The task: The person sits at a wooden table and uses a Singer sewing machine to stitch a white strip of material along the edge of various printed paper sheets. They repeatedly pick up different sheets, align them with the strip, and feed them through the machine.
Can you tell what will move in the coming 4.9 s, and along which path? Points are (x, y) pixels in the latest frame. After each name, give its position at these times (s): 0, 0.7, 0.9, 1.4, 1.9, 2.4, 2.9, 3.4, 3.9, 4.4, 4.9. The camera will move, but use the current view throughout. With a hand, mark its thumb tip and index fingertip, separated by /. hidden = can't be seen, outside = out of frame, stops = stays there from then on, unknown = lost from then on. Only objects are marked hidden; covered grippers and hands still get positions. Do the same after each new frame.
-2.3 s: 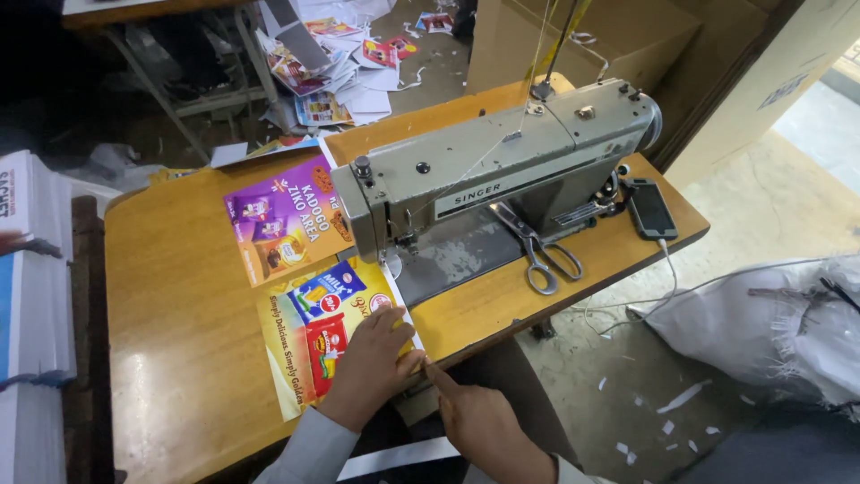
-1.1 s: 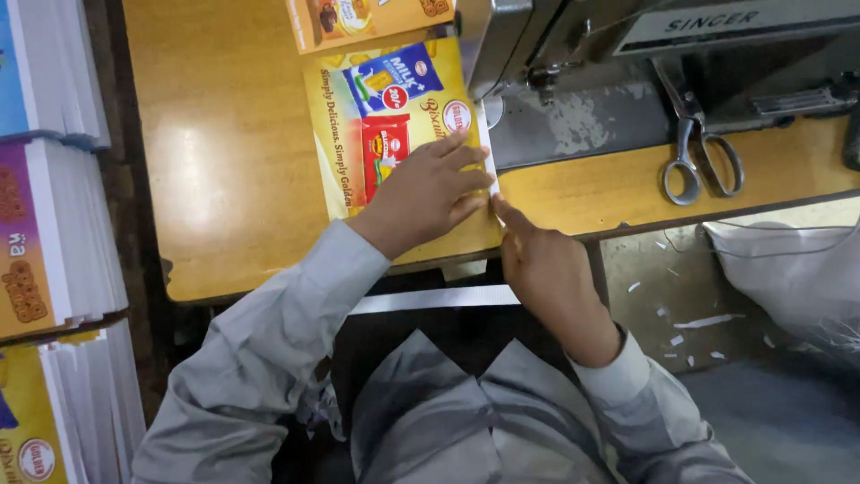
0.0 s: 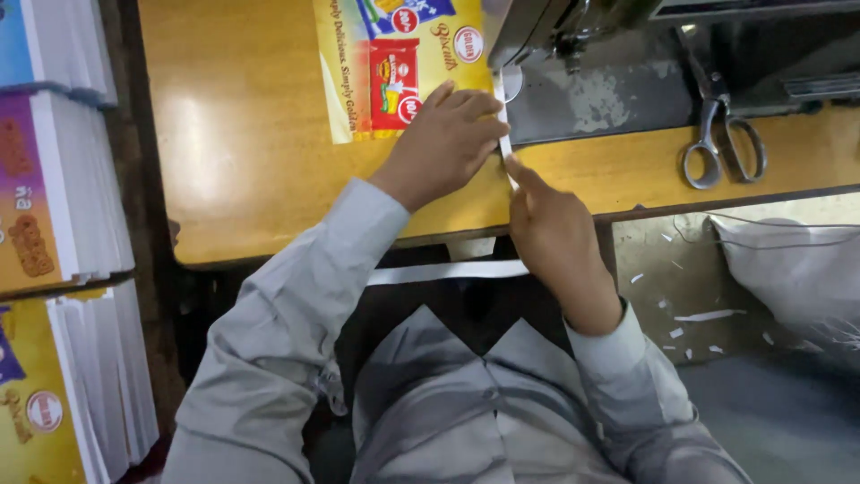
red soy sauce advert sheet: hidden hidden hidden hidden outside outside outside (308, 224) (426, 227) (435, 240) (432, 241)
long white strip: (507, 151) (516, 230) (514, 218) (512, 210) (545, 216) (513, 296) (517, 218) (514, 196) (518, 233) (522, 242) (519, 240)
left hand: (493, 143)/(503, 136) (524, 163)/(511, 128) (522, 165)/(508, 130) (522, 204)/(510, 155) (446, 320)/(441, 290) outside outside (422, 174)/(424, 157) (483, 208)/(477, 170) (507, 221)/(492, 196) (505, 214)/(524, 175)
right hand: (520, 193)/(510, 161) (523, 274)/(520, 229) (519, 275)/(522, 232) (518, 280)/(516, 235) (538, 282)/(538, 248) (518, 307)/(506, 276) (529, 290)/(520, 251) (521, 285)/(521, 241) (525, 289)/(520, 249) (530, 294)/(529, 255) (527, 297)/(526, 256)

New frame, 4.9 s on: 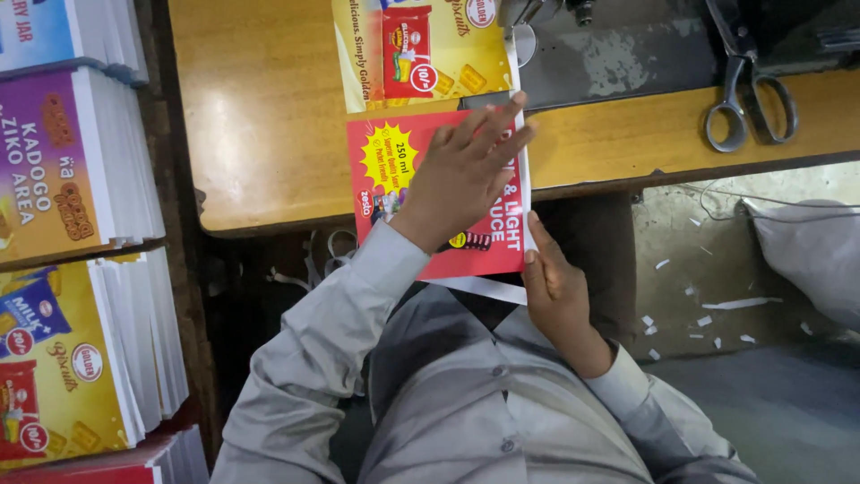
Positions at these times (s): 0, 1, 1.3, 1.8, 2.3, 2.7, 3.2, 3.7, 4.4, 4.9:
yellow biscuit advert sheet: (419, 38) (421, 26) (423, 22) (417, 8) outside outside outside stops
red soy sauce advert sheet: (437, 195) (446, 185) (449, 181) (445, 151) (440, 112) (441, 93) (439, 107) (439, 110) (424, 27) outside
long white strip: (525, 199) (530, 204) (532, 199) (529, 178) (525, 151) (525, 151) (527, 177) (527, 178) (519, 128) (515, 102)
left hand: (511, 173)/(529, 130) (540, 172)/(526, 119) (542, 169)/(529, 118) (535, 148)/(526, 97) (529, 120)/(522, 71) (529, 109)/(522, 58) (526, 124)/(516, 95) (539, 195)/(527, 154) (516, 155)/(522, 140) (501, 111)/(513, 103)
right hand: (534, 256)/(533, 215) (531, 256)/(525, 220) (535, 252)/(528, 217) (534, 234)/(535, 197) (530, 208)/(532, 172) (531, 199)/(533, 164) (530, 244)/(534, 198) (536, 239)/(523, 203) (530, 191)/(520, 160) (526, 148)/(516, 122)

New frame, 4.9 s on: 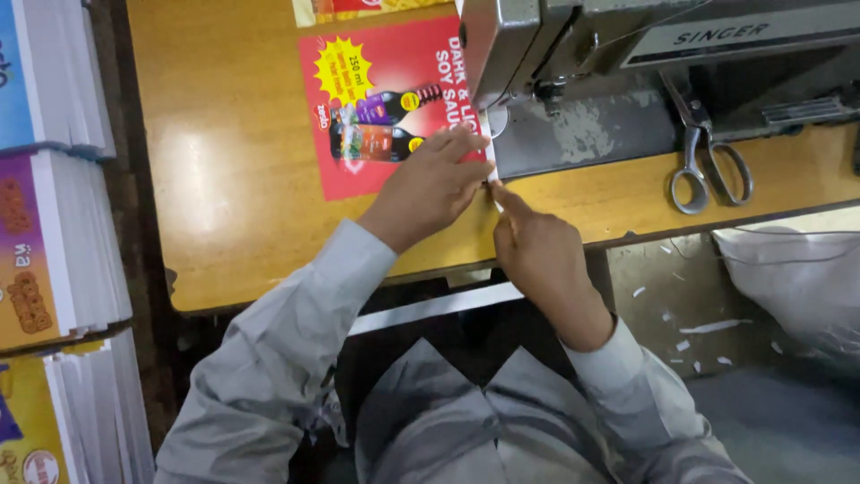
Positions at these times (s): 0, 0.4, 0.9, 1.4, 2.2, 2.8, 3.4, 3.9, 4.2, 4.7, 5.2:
red soy sauce advert sheet: (392, 108) (405, 89) (438, 123) (434, 125) (395, 45) stops
long white strip: (493, 172) (496, 156) (512, 219) (506, 200) (510, 233) (512, 234) (508, 229) (506, 222) (507, 205) (510, 219) (511, 218)
left hand: (480, 180)/(491, 172) (487, 178)/(497, 164) (499, 192)/(509, 177) (493, 189)/(503, 176) (530, 249)/(506, 206) (523, 219)/(502, 177) (530, 262)/(513, 225) (520, 236)/(508, 206) (517, 209)/(506, 177) (513, 188)/(501, 159) (501, 193)/(513, 180)
right hand: (507, 216)/(496, 190) (502, 207)/(500, 182) (526, 256)/(512, 217) (515, 268)/(512, 228) (524, 306)/(509, 266) (525, 295)/(513, 253) (520, 308)/(511, 271) (518, 290)/(507, 249) (513, 269)/(507, 227) (521, 276)/(512, 232) (540, 296)/(522, 252)

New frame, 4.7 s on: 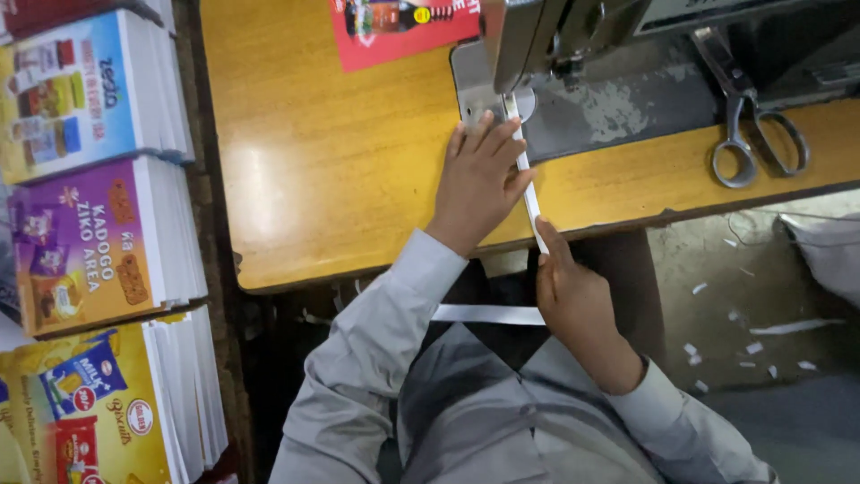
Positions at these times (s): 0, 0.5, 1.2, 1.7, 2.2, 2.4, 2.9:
long white strip: (532, 202) (534, 201) (530, 216) (530, 213) (530, 210) (527, 194) (520, 160)
left hand: (536, 172)/(524, 144) (525, 177)/(536, 165) (533, 186)/(524, 176) (548, 234)/(533, 210) (546, 224)/(530, 196) (538, 204)/(528, 177) (530, 168)/(519, 142)
right hand: (544, 256)/(533, 213) (563, 276)/(543, 232) (549, 278)/(532, 238) (546, 283)/(535, 248) (540, 273)/(529, 235) (539, 255)/(527, 219) (536, 221)/(525, 192)

